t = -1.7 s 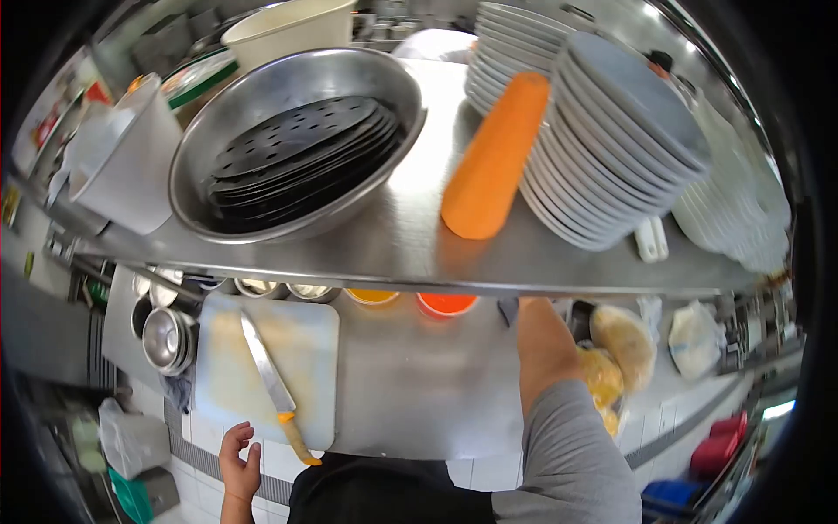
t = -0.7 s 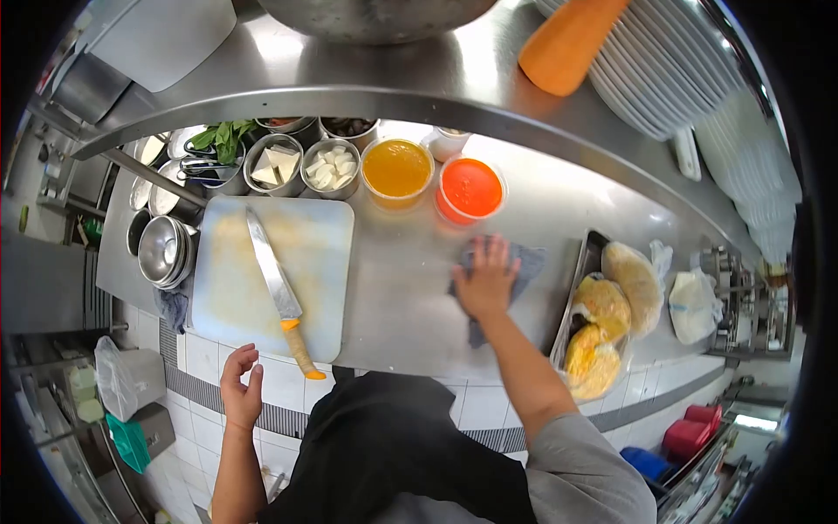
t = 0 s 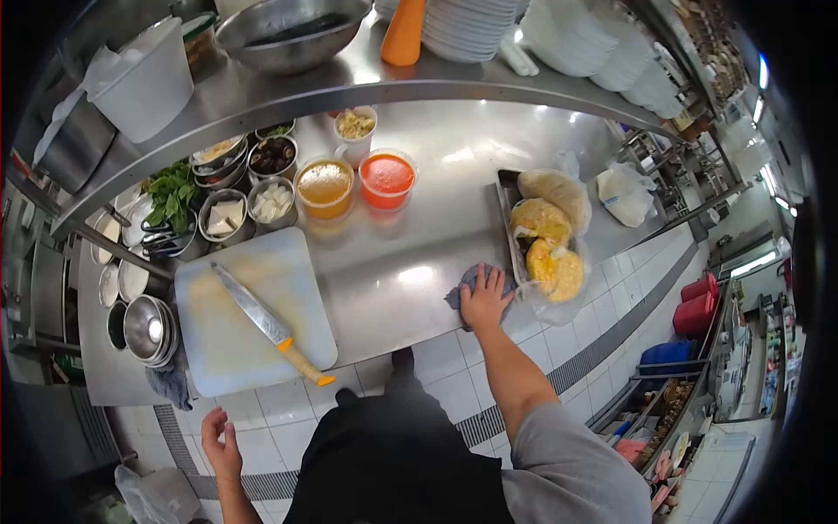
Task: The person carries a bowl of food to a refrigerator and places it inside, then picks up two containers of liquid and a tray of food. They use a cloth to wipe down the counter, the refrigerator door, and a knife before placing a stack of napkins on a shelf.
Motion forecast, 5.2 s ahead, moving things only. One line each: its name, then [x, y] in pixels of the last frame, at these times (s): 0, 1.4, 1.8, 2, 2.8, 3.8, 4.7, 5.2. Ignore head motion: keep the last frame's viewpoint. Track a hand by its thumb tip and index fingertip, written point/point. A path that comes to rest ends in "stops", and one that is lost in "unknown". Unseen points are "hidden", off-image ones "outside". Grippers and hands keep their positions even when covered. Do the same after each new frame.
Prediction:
blue-gray wiping cloth: [477, 293] [469, 168] [546, 156] [554, 161] [564, 190] [596, 291] [369, 361] [287, 396]
chef's knife with yellow handle: [271, 327] [271, 327] [271, 327] [271, 327] [271, 327] [271, 327] [269, 319] [270, 350]
metal tray with bags of food: [545, 238] [542, 235] [534, 230] [532, 231] [517, 234] [510, 220] stops
left hand: [228, 427]/[223, 415] [487, 182]/[485, 162] [546, 157]/[544, 156] [527, 142]/[518, 139] [463, 186]/[449, 175] [472, 331]/[452, 314] [321, 378]/[292, 379] [330, 426]/[323, 408]
right hand: [460, 289]/[479, 266] [577, 250]/[580, 250] [569, 245]/[571, 248] [577, 230]/[577, 226] [564, 220]/[566, 199] [604, 286]/[589, 280] [378, 335]/[357, 338] [275, 388]/[272, 383]

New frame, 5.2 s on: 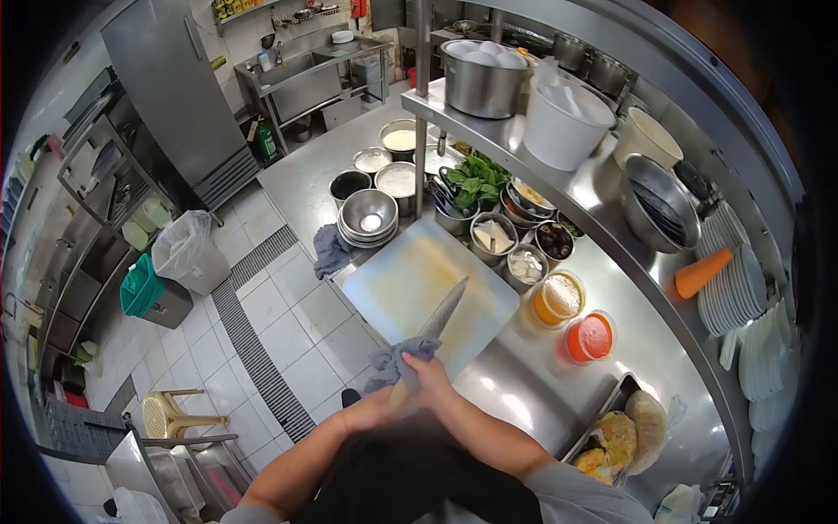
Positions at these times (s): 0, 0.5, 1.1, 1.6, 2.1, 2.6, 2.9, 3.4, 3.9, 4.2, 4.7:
blue-gray wiping cloth: [399, 364] [436, 247] [479, 340] [497, 354] [419, 422] [432, 507] [438, 471] [496, 480] outside outside outside
chef's knife with yellow handle: [429, 334] [263, 344] [390, 294] [423, 286] [423, 286] [420, 286] [437, 340] [441, 447] [433, 297] stops
left hand: [401, 410]/[411, 398] [235, 398]/[245, 388] [317, 309]/[330, 293] [375, 300]/[381, 272] [418, 415]/[443, 407] [366, 288]/[374, 277] [377, 360]/[383, 362] [371, 447]/[369, 446] [374, 301]/[388, 283] [429, 397]/[458, 385] outside
right hand: [403, 353]/[402, 348] [424, 263]/[429, 251] [503, 350]/[509, 343] [472, 367]/[492, 354] [434, 433]/[441, 425] outside/[461, 518] [437, 487]/[459, 469] [523, 479]/[525, 473] outside outside outside

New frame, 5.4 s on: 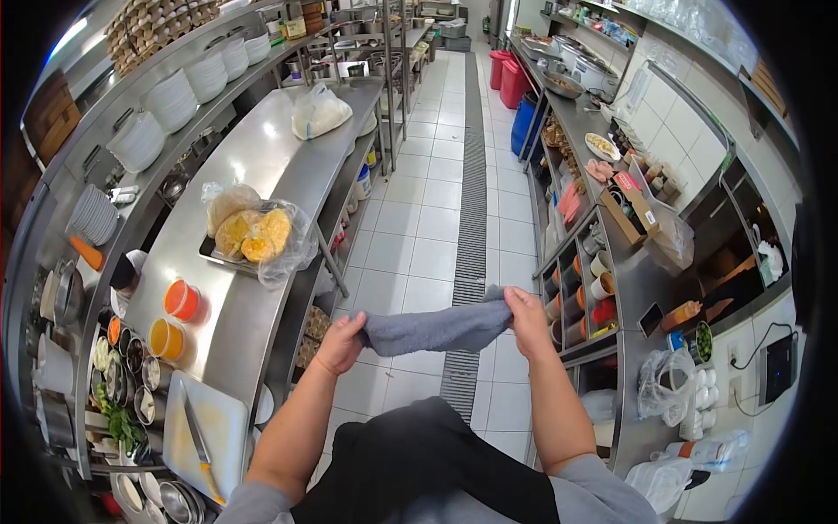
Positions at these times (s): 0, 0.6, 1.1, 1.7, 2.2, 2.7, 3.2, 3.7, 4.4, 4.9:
blue-gray wiping cloth: [435, 329] [394, 221] [371, 242] [318, 354] [223, 374] stops
left hand: [356, 310]/[376, 311] [303, 206]/[302, 198] [282, 271]/[287, 256] [306, 352]/[308, 348] [191, 367]/[193, 363] [282, 341]/[291, 318] [683, 319]/[709, 342] [675, 169]/[690, 176] [581, 213]/[582, 207] [581, 207]/[580, 201]
right hand: [508, 290]/[495, 291] [486, 204]/[476, 180] [451, 187]/[452, 181] [320, 364]/[317, 356] [384, 375]/[387, 369] [479, 445]/[483, 447] [535, 403]/[537, 403] [611, 298]/[614, 295] [775, 257]/[783, 261] [763, 248]/[781, 250]

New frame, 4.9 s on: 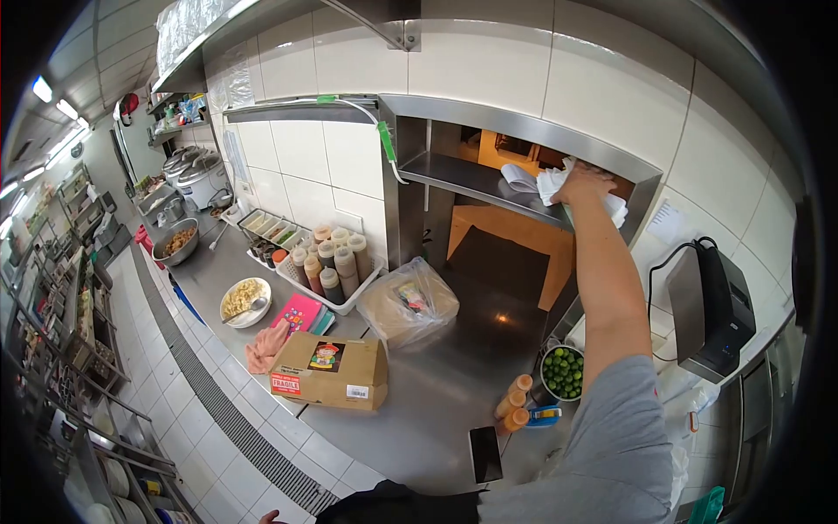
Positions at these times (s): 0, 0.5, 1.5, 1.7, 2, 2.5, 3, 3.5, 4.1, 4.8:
stack of white napkins: [555, 182] [552, 177] [413, 299] [325, 446] outside outside hidden hidden hidden hidden
left hand: outside/[277, 513] outside/[282, 509] [293, 502]/[272, 472] [276, 484]/[276, 452] outside/[250, 519] outside unknown
right hand: [558, 204]/[587, 164] [568, 180]/[570, 170] [444, 299]/[424, 262] [339, 430]/[316, 414] outside/[249, 496] unknown

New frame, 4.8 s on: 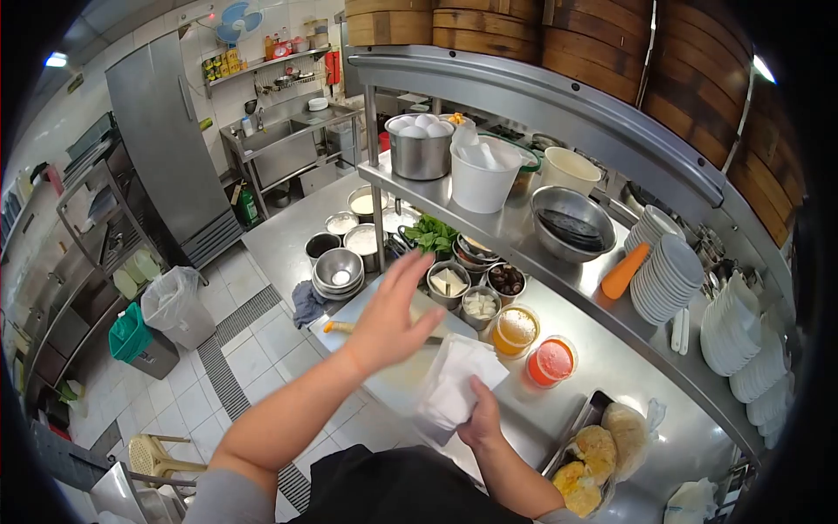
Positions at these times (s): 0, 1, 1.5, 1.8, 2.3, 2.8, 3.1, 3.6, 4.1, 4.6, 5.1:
blue-gray wiping cloth: [308, 303] [308, 303] [308, 303] [308, 303] [308, 303] [308, 303] [308, 303] [308, 303] [309, 297] [255, 293] [179, 266]
stack of white napkins: [458, 381] [528, 348] [468, 159] [494, 158] [500, 159] [491, 152] [491, 152] [491, 152] hidden hidden hidden
left hand: [440, 312]/[428, 259] [463, 129]/[473, 122] [448, 126]/[453, 116] [450, 124]/[456, 113] [470, 163]/[464, 116] [439, 165]/[438, 113] [360, 302]/[360, 269] [265, 514]/[266, 517] [213, 412]/[209, 407] [180, 345]/[178, 342] [165, 250]/[162, 248]
right hand: [466, 382]/[458, 366] [509, 343]/[545, 317] [465, 164]/[454, 141] [478, 157]/[487, 136] [508, 157]/[523, 137] [486, 169]/[502, 124] [470, 189]/[477, 146] [309, 373]/[305, 353] [274, 315]/[275, 299] [228, 258]/[233, 261] [171, 227]/[171, 233]

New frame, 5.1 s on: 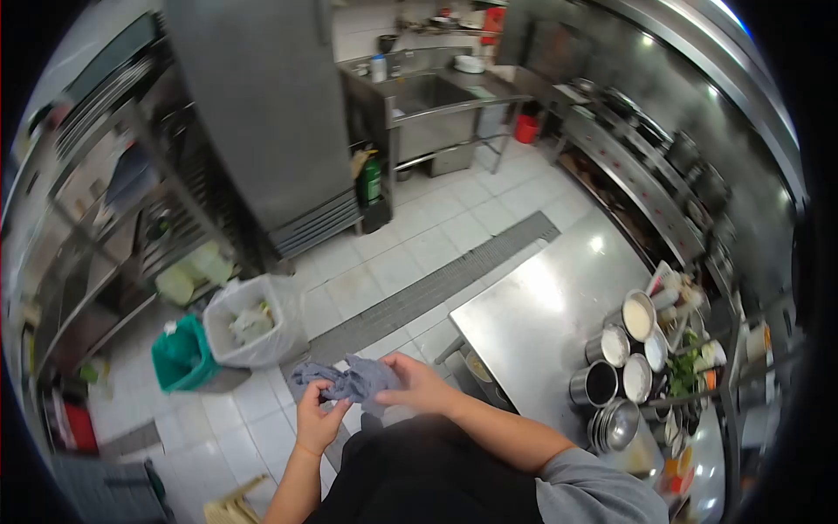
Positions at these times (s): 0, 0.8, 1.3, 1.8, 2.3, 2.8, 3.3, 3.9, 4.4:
blue-gray wiping cloth: [348, 381] [404, 270] [436, 278] [508, 348] [559, 310] [589, 286] [598, 258] [606, 229] [609, 237]
left hand: [350, 399]/[335, 387] [378, 248]/[372, 235] [409, 244]/[417, 240] [441, 232]/[455, 229] [398, 199]/[397, 199] [495, 154]/[497, 154] [499, 160]/[497, 161] [521, 157]/[520, 159] [535, 148]/[535, 150]
right hand: [384, 373]/[376, 374] [451, 256]/[456, 254] [462, 300]/[470, 296] [536, 340]/[551, 365] [582, 286]/[596, 305] [608, 267]/[621, 283] unknown

